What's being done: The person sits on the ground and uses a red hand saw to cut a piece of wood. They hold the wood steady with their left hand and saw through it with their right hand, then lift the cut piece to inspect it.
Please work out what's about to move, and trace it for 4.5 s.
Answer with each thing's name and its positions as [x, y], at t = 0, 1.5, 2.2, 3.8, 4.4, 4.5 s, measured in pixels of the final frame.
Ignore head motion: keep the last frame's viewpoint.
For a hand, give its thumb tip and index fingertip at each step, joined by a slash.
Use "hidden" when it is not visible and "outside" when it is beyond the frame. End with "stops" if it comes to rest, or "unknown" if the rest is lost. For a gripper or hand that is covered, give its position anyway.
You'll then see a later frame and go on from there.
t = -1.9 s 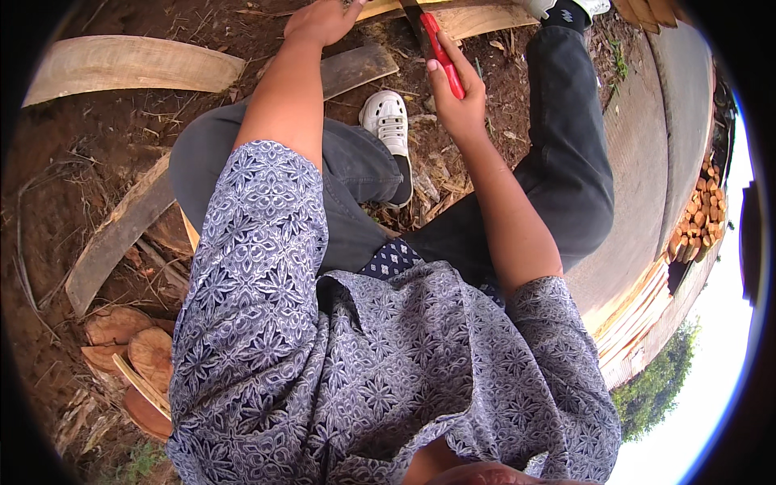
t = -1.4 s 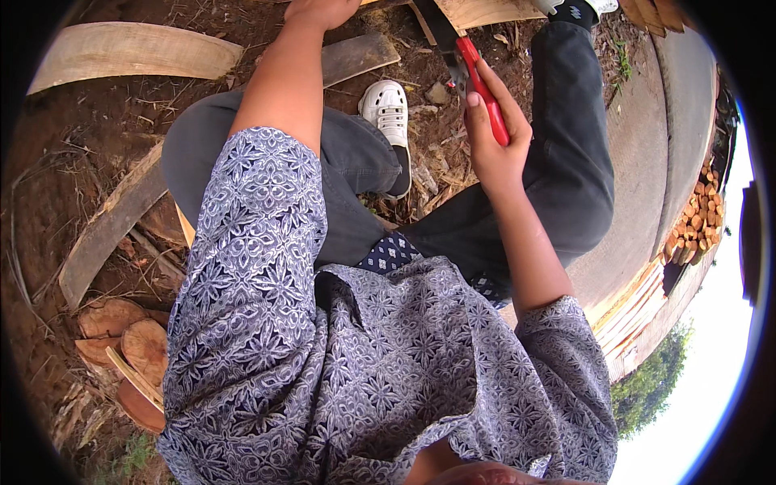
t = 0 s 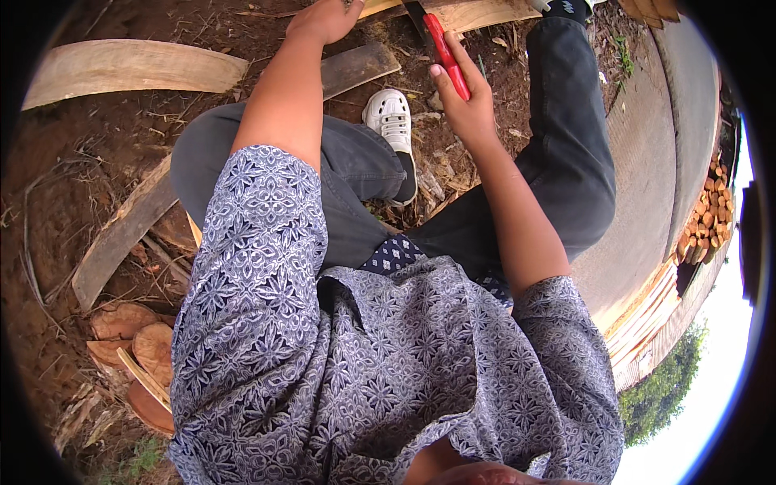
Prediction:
red-handled hand saw: [428, 27] [435, 15] [464, 34] [453, 40] [462, 78] [457, 67]
narrow yellowish wood strip: [383, 5] [400, 9] [419, 4] [408, 15] [390, 18] [390, 18]
left hand: outside/[336, 13] [360, 53]/[347, 17] [346, 45]/[345, 9] [349, 41]/[351, 10] [347, 32]/[344, 9] [347, 32]/[345, 8]
right hand: [432, 68]/[447, 34] [452, 40]/[460, 23] [505, 65]/[494, 45] [466, 78]/[474, 61] [470, 122]/[484, 93] [466, 109]/[479, 81]

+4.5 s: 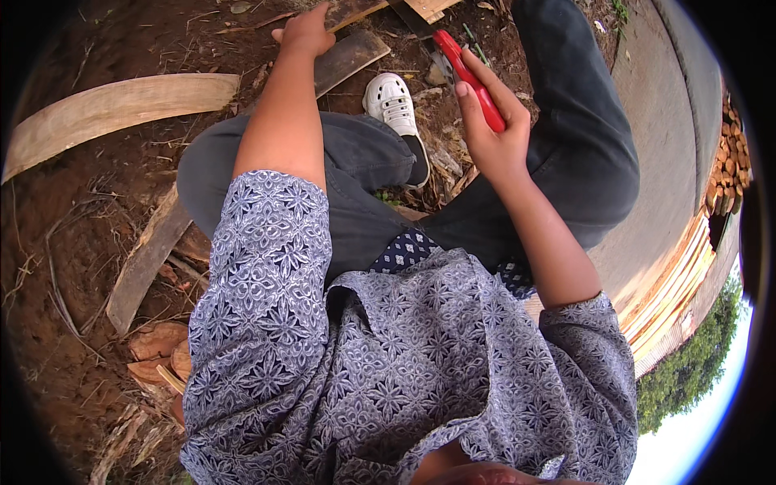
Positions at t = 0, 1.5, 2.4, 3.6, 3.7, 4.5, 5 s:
red-handled hand saw: [435, 40] [410, 31] [415, 8] outside outside outside [426, 39]
narrow yellowish wood strip: [369, 6] [351, 11] [352, 15] outside outside outside outside
left hand: [329, 28]/[321, 6] [313, 40]/[308, 16] [323, 38]/[317, 11] [324, 31]/[314, 7] [325, 35]/[319, 13] [343, 26]/[319, 22] [339, 24]/[313, 21]
right hand: [454, 82]/[463, 50] [419, 77]/[426, 42] [395, 8]/outside [398, 10]/outside [396, 3]/outside outside [443, 97]/[453, 54]

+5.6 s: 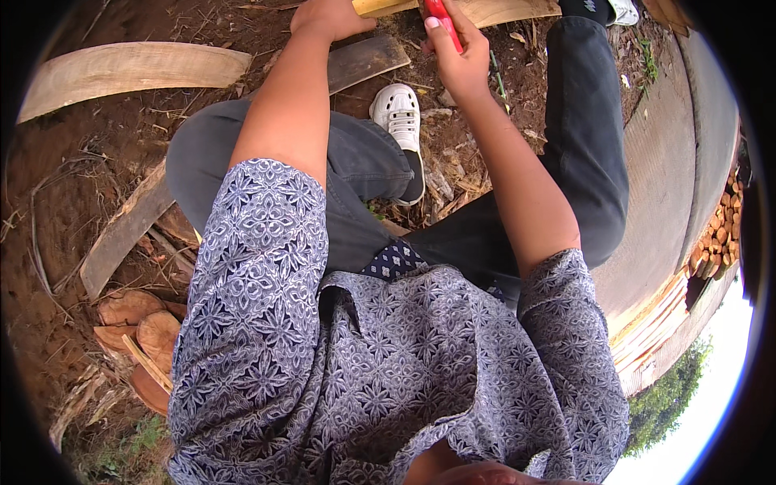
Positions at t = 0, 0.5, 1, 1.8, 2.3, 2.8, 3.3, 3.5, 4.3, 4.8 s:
red-handled hand saw: [433, 7] [449, 47] [436, 6] [463, 54] outside outside [435, 10] outside [469, 87] [435, 21]
right hand: [427, 19]/outside [455, 103]/[470, 62] [432, 28]/outside [475, 104]/[484, 66] [440, 26]/[447, 3] outside [447, 49]/[455, 23] [430, 7]/outside [478, 138]/[490, 98] [447, 72]/[459, 40]

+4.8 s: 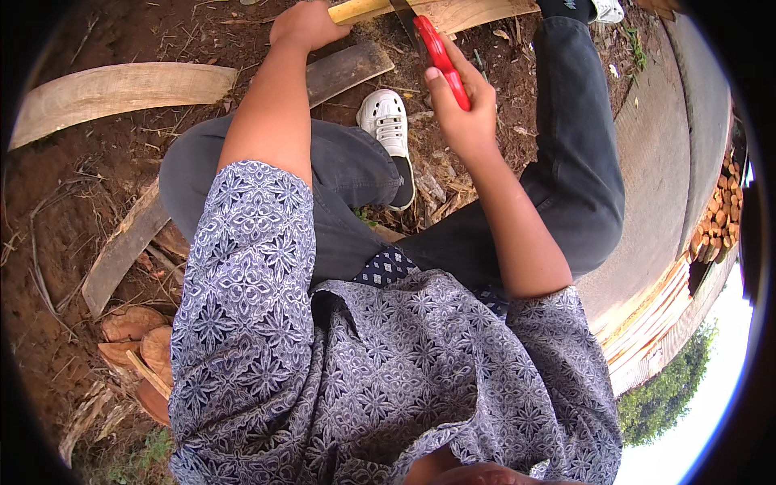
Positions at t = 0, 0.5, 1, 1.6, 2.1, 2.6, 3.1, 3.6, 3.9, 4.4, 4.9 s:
red-handled hand saw: [417, 25] [420, 9] [413, 13] [419, 26] [417, 27] [420, 14] [427, 43] [424, 10] [412, 13] [433, 31] [407, 15]
narrow yellowish wood strip: [381, 5] [382, 6] [368, 8] [370, 9] [380, 6] [361, 9] [376, 6] [379, 10] [373, 10] [368, 14] [373, 9]
right hand: [431, 76]/[443, 43] [405, 13]/outside [416, 39]/[422, 19] [431, 69]/[440, 38] [425, 78]/[435, 46] [415, 31]/[424, 10] [437, 99]/[451, 62] [411, 19]/outside [411, 47]/[422, 18] [450, 66]/[459, 35] [410, 61]/[425, 29]

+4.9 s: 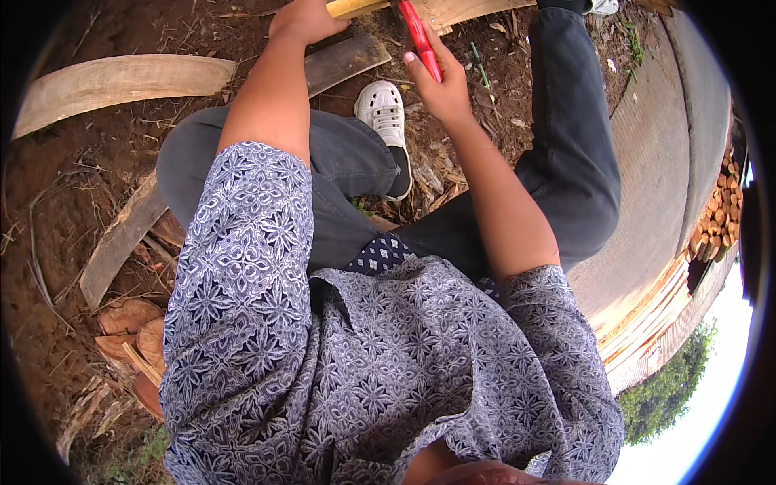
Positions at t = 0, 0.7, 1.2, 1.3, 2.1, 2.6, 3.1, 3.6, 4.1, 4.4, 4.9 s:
red-handled hand saw: [404, 8] [434, 11] [401, 13] [403, 9] [418, 8] [451, 77] [408, 9] [467, 79] [411, 26] [412, 15] [427, 29]
left hand: [347, 24]/[323, 16] [356, 21]/[328, 15] outside/[317, 19] outside/[321, 24] outside/[321, 14] outside/[319, 20] outside/[319, 12] outside/[318, 19] outside/[320, 18] [333, 2]/[324, 22] outside/[340, 18]
right hand: [407, 54]/[422, 22] [431, 24]/[437, 10] [405, 62]/[421, 31] [404, 60]/[421, 27] [413, 12]/[415, 6] [467, 129]/[478, 92] [408, 32]/[417, 10] [489, 130]/[496, 91] [410, 73]/[424, 41] [417, 66]/[431, 35] [427, 82]/[440, 53]

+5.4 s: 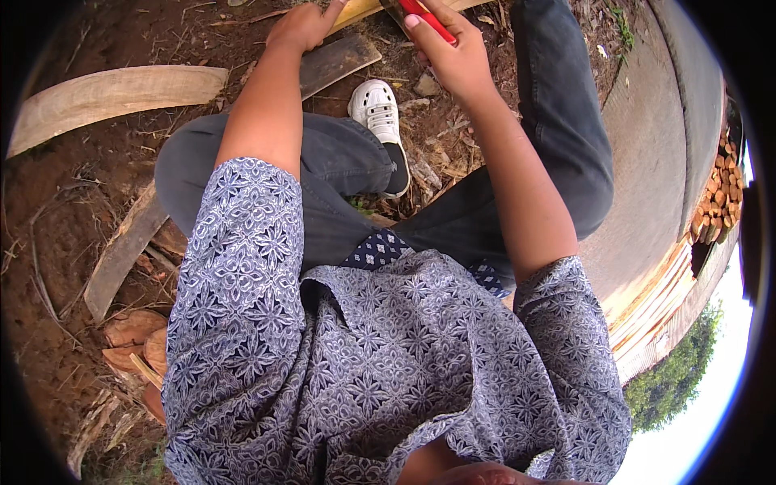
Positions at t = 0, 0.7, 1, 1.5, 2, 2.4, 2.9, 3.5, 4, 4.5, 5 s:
red-handled hand saw: [405, 8] [408, 45] [410, 37] outside [407, 40] [403, 38] [462, 34] [423, 46] [394, 1] [453, 68] [397, 19]
narrow yellowish wood strip: [369, 6] outside outside [380, 2] outside outside outside outside [372, 3] [367, 11] [377, 1]
right hand: [407, 24]/outside [415, 93]/[427, 75] [421, 92]/[426, 81] [413, 11]/[420, 23] [418, 89]/[418, 87] [405, 71]/[410, 73] [475, 85]/[465, 100] [456, 95]/[449, 116] [407, 28]/[421, 48] [491, 124]/[492, 137] [404, 66]/[415, 81]

